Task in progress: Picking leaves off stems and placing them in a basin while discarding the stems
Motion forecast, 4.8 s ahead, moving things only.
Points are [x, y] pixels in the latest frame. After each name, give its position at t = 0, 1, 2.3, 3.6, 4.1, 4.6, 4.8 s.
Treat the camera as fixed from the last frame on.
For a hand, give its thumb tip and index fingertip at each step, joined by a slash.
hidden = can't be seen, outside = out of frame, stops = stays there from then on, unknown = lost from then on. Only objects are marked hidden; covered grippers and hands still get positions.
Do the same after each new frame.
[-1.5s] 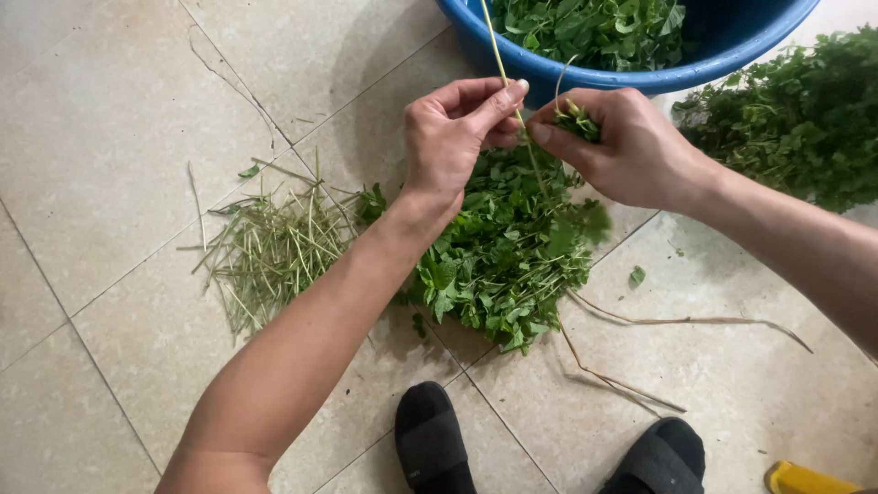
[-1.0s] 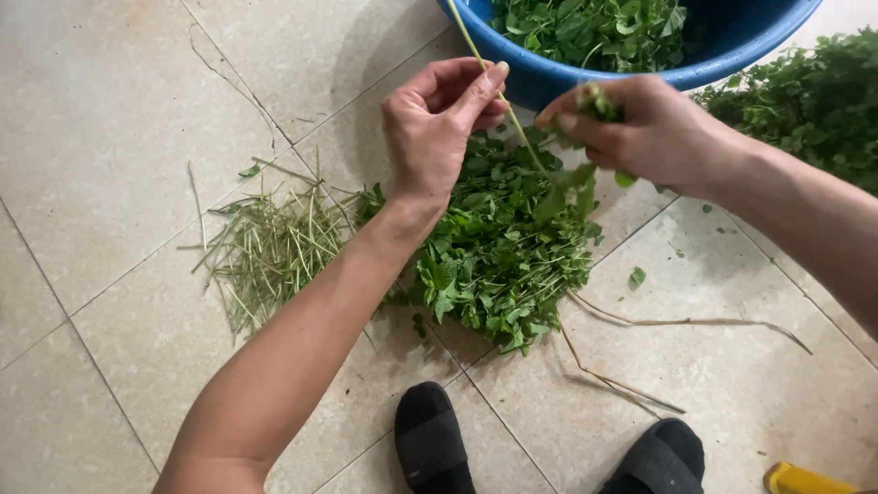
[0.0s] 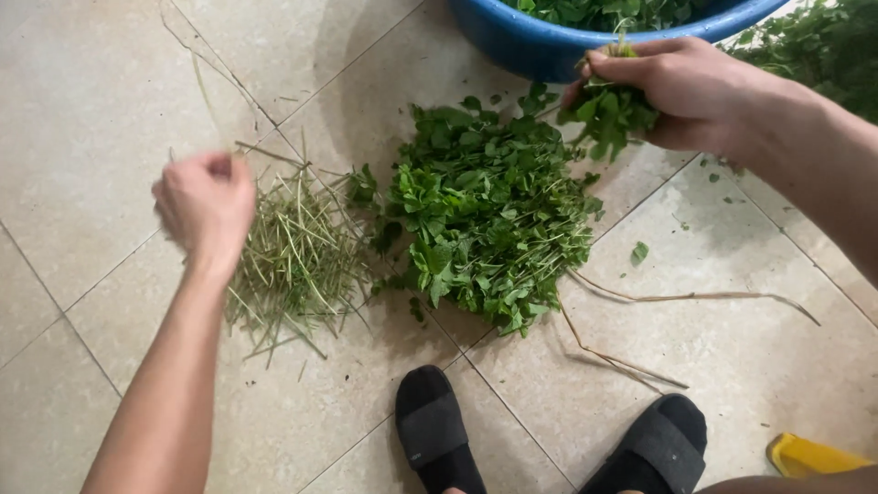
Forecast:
long herb stem with broad leaves: hidden [526, 182] [514, 113] [507, 97] [480, 82] [475, 73] [475, 67]
handful of green leaves: [612, 107] [644, 109] [570, 107] [589, 84] [571, 128] [586, 131] [573, 114]
left hand: [232, 167]/[241, 165] [516, 190]/[523, 178] [510, 68]/[504, 69] [500, 43]/[490, 37] [453, 11]/[454, 7] outside outside
right hand: [592, 60]/[576, 75] [589, 75]/[582, 88] [527, 139]/[527, 134] [547, 88]/[539, 105] [515, 158]/[512, 167] [525, 105]/[514, 151] [510, 146]/[519, 161]

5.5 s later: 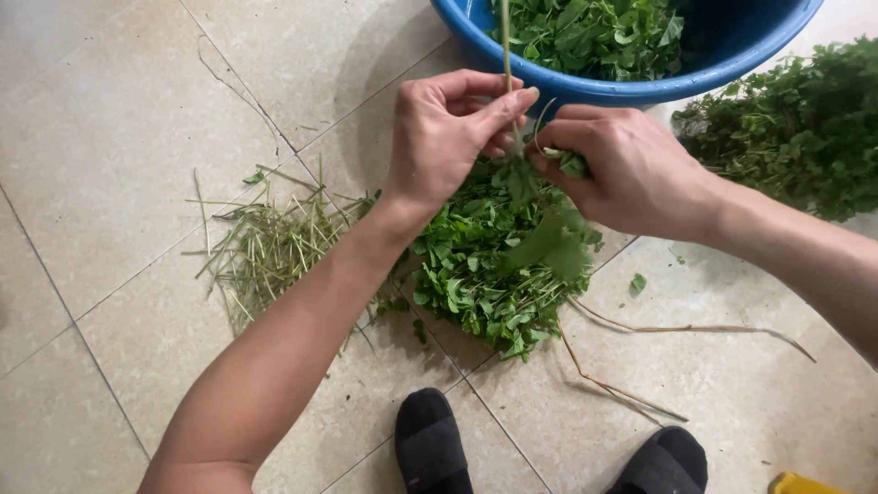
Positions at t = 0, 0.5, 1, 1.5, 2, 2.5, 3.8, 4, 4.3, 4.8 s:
long herb stem with broad leaves: [512, 99] [501, 94] [503, 105] [516, 102] [483, 87] [490, 74] hidden hidden hidden hidden
handful of green leaves: [569, 162] [593, 121] [587, 133] [581, 127] [579, 142] [598, 122] [626, 146] [625, 143] [657, 6] hidden
left hand: [533, 96]/[528, 86] [522, 66]/[506, 74] [514, 67]/[495, 75] [522, 90]/[518, 79] [478, 64]/[474, 62] [481, 55]/[479, 43] [332, 213]/[319, 198] [506, 248]/[515, 250] [540, 271]/[540, 275] [552, 242]/[552, 244]
right hand: [535, 167]/[535, 160] [554, 110]/[551, 140] [528, 128]/[517, 162] [536, 127]/[525, 141] [534, 162]/[513, 161] [565, 120]/[558, 136] [586, 91]/[589, 114] [591, 96]/[581, 113] [612, 33]/[615, 73] outside

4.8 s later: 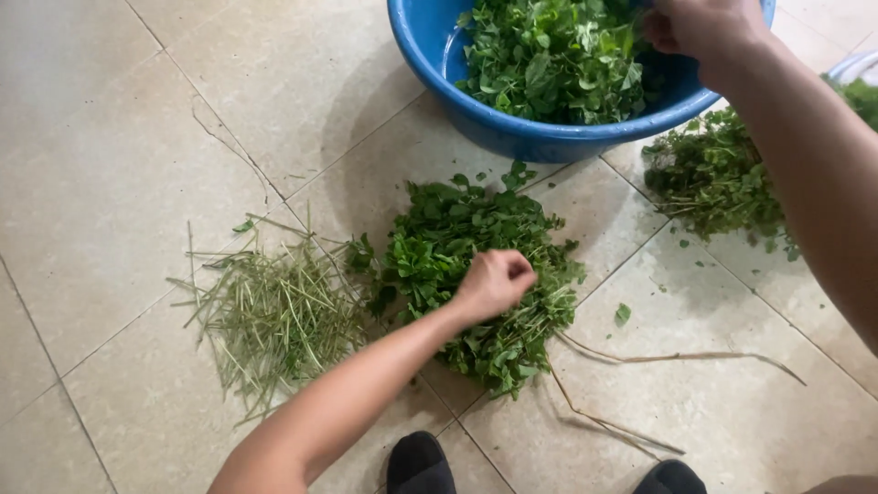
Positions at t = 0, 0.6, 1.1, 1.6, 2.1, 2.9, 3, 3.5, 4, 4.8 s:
short herb sprig: [525, 274] [499, 194] [516, 166] [509, 168] [491, 186] [482, 184] [408, 193] hidden hidden hidden
small handful of green leaves: hidden hidden hidden hidden hidden [520, 193] [535, 184] [576, 187] [585, 192] [568, 175]
long herb stem with leafy tip: hidden hidden hidden hidden hidden hidden hidden hidden [500, 286] [504, 215]
left hand: [533, 279]/[533, 280] [492, 200]/[493, 192] [508, 185]/[511, 181] [509, 182]/[509, 168] [484, 180]/[494, 173] [475, 181]/[475, 172] [404, 185]/[403, 177] [422, 255]/[427, 253] [490, 292]/[495, 300] [509, 231]/[510, 216]
right hand: outside [521, 166]/[526, 185] [519, 114]/[511, 157] [518, 148]/[508, 153] [549, 134]/[558, 161] [511, 181]/[501, 194] [533, 168]/[514, 178] [543, 165]/[524, 181] [548, 174]/[531, 196] [517, 188]/[501, 172]

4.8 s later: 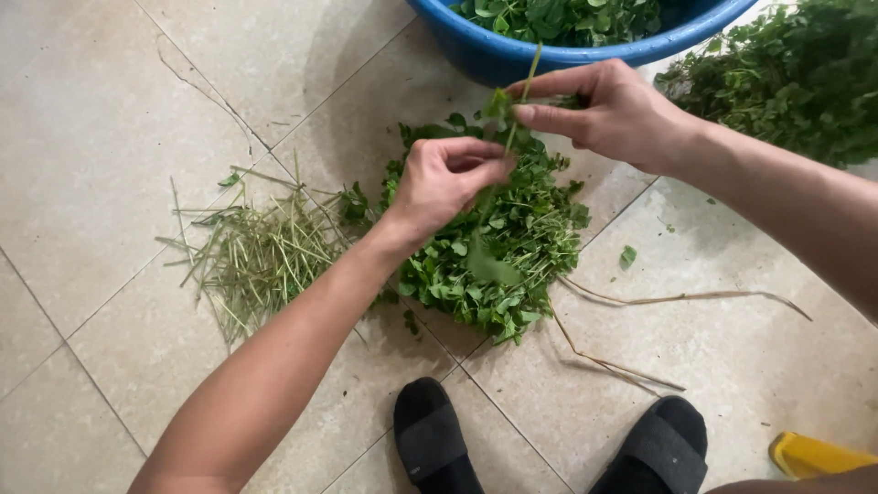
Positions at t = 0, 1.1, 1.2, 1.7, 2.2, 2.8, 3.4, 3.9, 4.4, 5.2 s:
small handful of green leaves: [579, 100] [574, 126] [559, 119] [543, 122] [537, 113] [564, 90] [547, 117] [556, 85] [550, 95] [617, 123]
long herb stem with leafy tip: [506, 151] [466, 142] [473, 135] [484, 113] [483, 110] [454, 93] [413, 70] [437, 51] [403, 48] [187, 205]
left hand: [512, 170]/[512, 153] [472, 116]/[469, 117] [476, 107]/[472, 108] [489, 94]/[480, 81] [489, 81]/[473, 76] [435, 58]/[429, 50] [378, 40]/[373, 37] [391, 25]/[378, 23] [431, 56]/[426, 47] [223, 226]/[177, 222]
right hand: [521, 119]/[503, 101] [539, 120]/[512, 135] [516, 141]/[498, 154] [505, 125]/[505, 140] [483, 127]/[499, 129] [517, 93]/[493, 105] [503, 122]/[492, 128] [556, 57]/[544, 80] [506, 91]/[496, 103] [592, 84]/[573, 110]

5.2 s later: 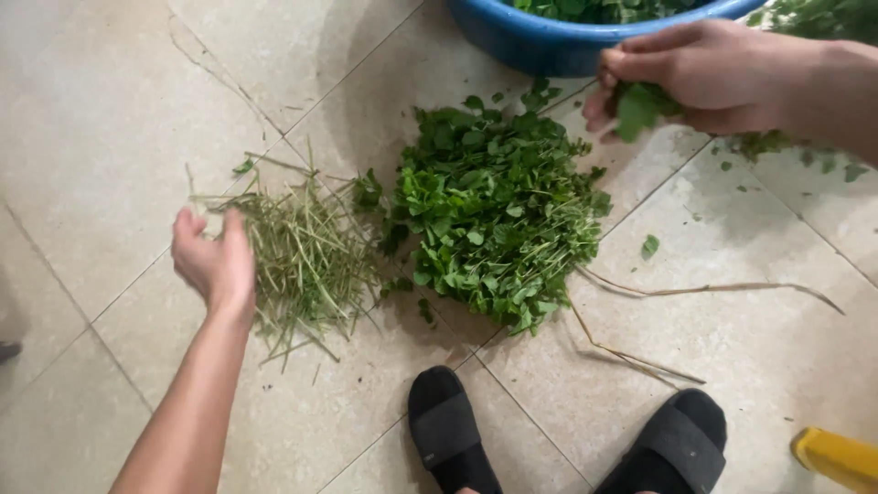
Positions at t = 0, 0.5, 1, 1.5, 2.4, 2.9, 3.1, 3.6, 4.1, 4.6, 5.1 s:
small handful of green leaves: [641, 107] [590, 124] [597, 133] [549, 144] [606, 157] [641, 167] [617, 173] [585, 146] [579, 155] [556, 158] [600, 182]
long herb stem with leafy tip: [195, 192] [192, 159] stops
thin herb stem: hidden hidden [496, 170] [487, 120] hidden hidden hidden hidden hidden hidden hidden
thin green herb stem: hidden hidden hidden hidden hidden [524, 221] [510, 165] [537, 153] [505, 141] [504, 115] hidden
left hand: [231, 214]/[185, 209] [491, 223]/[474, 228] [501, 171]/[492, 162] [497, 132]/[486, 134] [502, 244]/[507, 241] [520, 225]/[519, 222] [505, 199]/[499, 185] [537, 171]/[536, 166] [508, 141]/[503, 138] [517, 123]/[511, 117] [344, 253]/[324, 231]
right hand: [615, 65]/[593, 93] [538, 85]/[540, 111] [543, 94]/[548, 112] [510, 150]/[504, 164] [576, 127]/[580, 138] [605, 138]/[603, 149] [576, 140]/[576, 156] [531, 150]/[526, 154] [545, 159]/[533, 181] [532, 151]/[524, 173] [582, 143]/[577, 160]

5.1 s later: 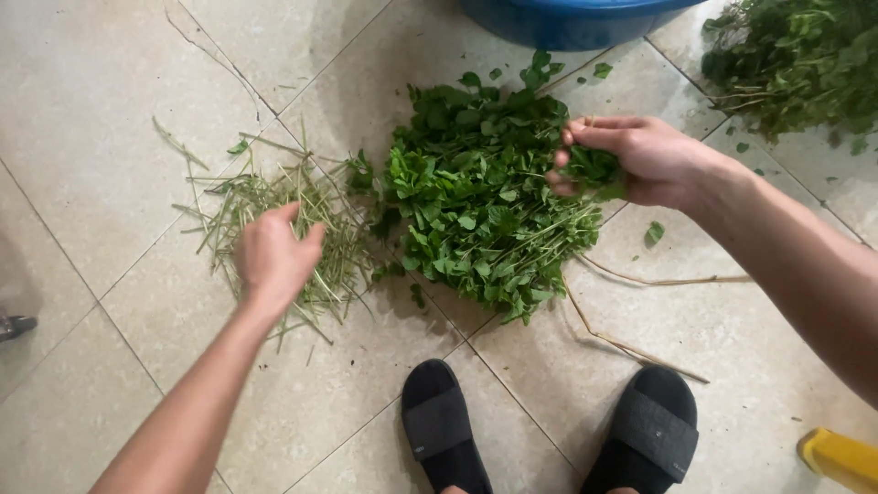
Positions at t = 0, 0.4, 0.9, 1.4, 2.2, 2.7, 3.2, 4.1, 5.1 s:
small handful of green leaves: [593, 167] [613, 167] [630, 158] [591, 107] [567, 136] [566, 170] [607, 165] [622, 174] [610, 169]
slender herb stem: hidden hidden [534, 192] [539, 140] [495, 107] [456, 85] hidden hidden hidden
left hand: [329, 241]/[310, 218] [533, 240]/[531, 248] [527, 198]/[524, 189] [526, 173]/[531, 151] [509, 111]/[501, 113] [480, 112]/[479, 105] [425, 216]/[432, 203] [535, 237]/[541, 237] [503, 141]/[509, 144]
right hand: [574, 125]/[568, 144] [576, 119]/[571, 132] [591, 110]/[582, 125] [546, 113]/[542, 89] [528, 142]/[516, 149] [534, 134]/[526, 146] [577, 113]/[571, 127] [577, 128]/[574, 140] [570, 140]/[573, 172]

